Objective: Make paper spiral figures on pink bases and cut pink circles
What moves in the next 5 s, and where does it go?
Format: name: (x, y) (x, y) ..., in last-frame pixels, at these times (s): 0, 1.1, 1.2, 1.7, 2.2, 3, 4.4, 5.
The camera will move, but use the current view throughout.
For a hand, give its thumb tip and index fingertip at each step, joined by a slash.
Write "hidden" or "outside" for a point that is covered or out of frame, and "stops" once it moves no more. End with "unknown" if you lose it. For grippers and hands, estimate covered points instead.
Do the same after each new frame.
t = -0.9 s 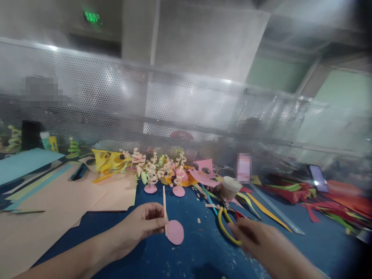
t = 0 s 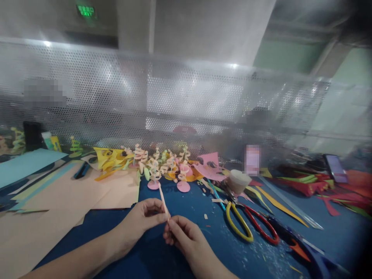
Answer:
thin peach paper stick: (165, 206) (162, 211) (162, 211) (162, 210) (164, 213) (165, 217) (183, 213) (182, 214)
left hand: (170, 213)/(170, 214) (162, 195)/(166, 199) (160, 190)/(164, 195) (165, 200)/(165, 202) (166, 201)/(169, 203) (165, 205)/(169, 205) (171, 232)/(183, 236) (174, 234)/(185, 231)
right hand: (169, 219)/(165, 230) (165, 225)/(161, 239) (165, 224)/(162, 238) (164, 225)/(160, 240) (163, 230)/(159, 238) (166, 227)/(156, 239) (181, 222)/(179, 224) (180, 222)/(178, 224)

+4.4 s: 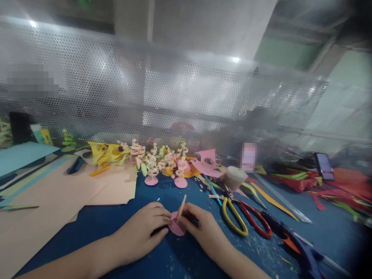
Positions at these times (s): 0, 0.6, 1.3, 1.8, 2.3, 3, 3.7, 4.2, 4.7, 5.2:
blue hot glue gun: (294, 240) (294, 240) (294, 240) (294, 240) (294, 240) (294, 240) (294, 240) (299, 227) (304, 214) (214, 214)
thin peach paper stick: (181, 209) (180, 211) (171, 215) (177, 208) (181, 210) (182, 209) (182, 206) (182, 208) (176, 204) (169, 200)
left hand: (168, 229)/(181, 233) (171, 230)/(183, 228) (172, 217)/(176, 225) (173, 217)/(178, 213) (172, 240)/(187, 241) (171, 238)/(185, 241) (185, 209)/(188, 213) (183, 209)/(185, 214) (178, 202)/(181, 207) (171, 197)/(175, 201)
right hand: (179, 219)/(176, 220) (178, 218)/(176, 221) (175, 231)/(173, 235) (178, 221)/(176, 225) (180, 218)/(176, 221) (181, 217)/(176, 221) (190, 217)/(187, 218) unknown

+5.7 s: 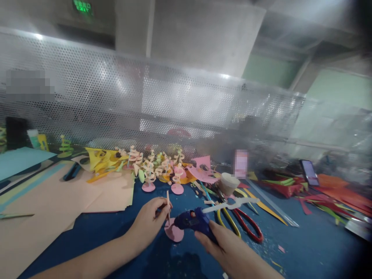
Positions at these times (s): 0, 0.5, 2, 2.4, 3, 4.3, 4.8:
blue hot glue gun: (195, 221) (193, 219) hidden (285, 242) stops
thin peach paper stick: (169, 208) (168, 209) (176, 210) (175, 210) (174, 207) (178, 209) (178, 209)
left hand: (169, 205)/(173, 212) (169, 206)/(173, 214) (176, 211)/(179, 221) (176, 212)/(178, 221) (175, 210)/(179, 215) (178, 212)/(181, 218) (178, 212)/(180, 216)

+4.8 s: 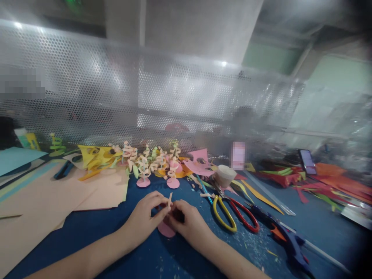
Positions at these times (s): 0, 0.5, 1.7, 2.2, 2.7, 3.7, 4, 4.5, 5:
long peach paper sheet: (32, 231) (32, 231) (13, 244) outside (35, 257) (99, 267) (103, 263) stops
left hand: (170, 207)/(172, 210) (169, 209)/(170, 210) (60, 195)/(76, 178) (67, 184)/(74, 181) unknown
right hand: (169, 216)/(170, 218) (165, 218)/(168, 217) (185, 187)/(185, 193) (194, 184)/(191, 188) (136, 262)/(127, 259) outside (184, 278)/outside (187, 276)/outside (186, 273)/outside

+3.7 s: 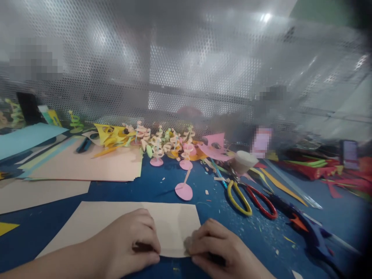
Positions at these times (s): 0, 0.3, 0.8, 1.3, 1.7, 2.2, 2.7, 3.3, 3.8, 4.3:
long peach paper sheet: (119, 226) (123, 223) (122, 224) (122, 224) (123, 223) (123, 223) (123, 222) (124, 223) (124, 221) (139, 228)
left hand: (161, 259)/(162, 263) (153, 251)/(162, 255) (155, 244)/(164, 254) (161, 258)/(175, 256) (162, 254)/(173, 253) (162, 250)/(172, 255) (157, 266)/(182, 255) (155, 258)/(181, 253) (153, 255)/(181, 256) (137, 254)/(140, 252)
right hand: (193, 254)/(188, 257) (196, 246)/(198, 254) (198, 244)/(204, 251) (196, 242)/(212, 253) (204, 244)/(204, 242) (208, 241)/(207, 248) (208, 238)/(210, 240) (192, 243)/(195, 234) (219, 232)/(212, 222) (178, 253)/(168, 259)

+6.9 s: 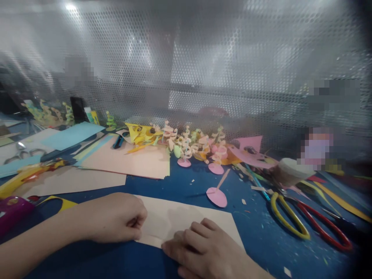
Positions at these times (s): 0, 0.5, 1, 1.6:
long peach paper sheet: (166, 223) (159, 219) (155, 216) (147, 216)
left hand: (134, 233)/(134, 237) (127, 236)/(131, 239) (119, 232)/(121, 233) (107, 230)/(111, 233)
right hand: (175, 271)/(163, 247) (155, 267)/(150, 246) (143, 264)/(135, 240) (134, 265)/(124, 238)

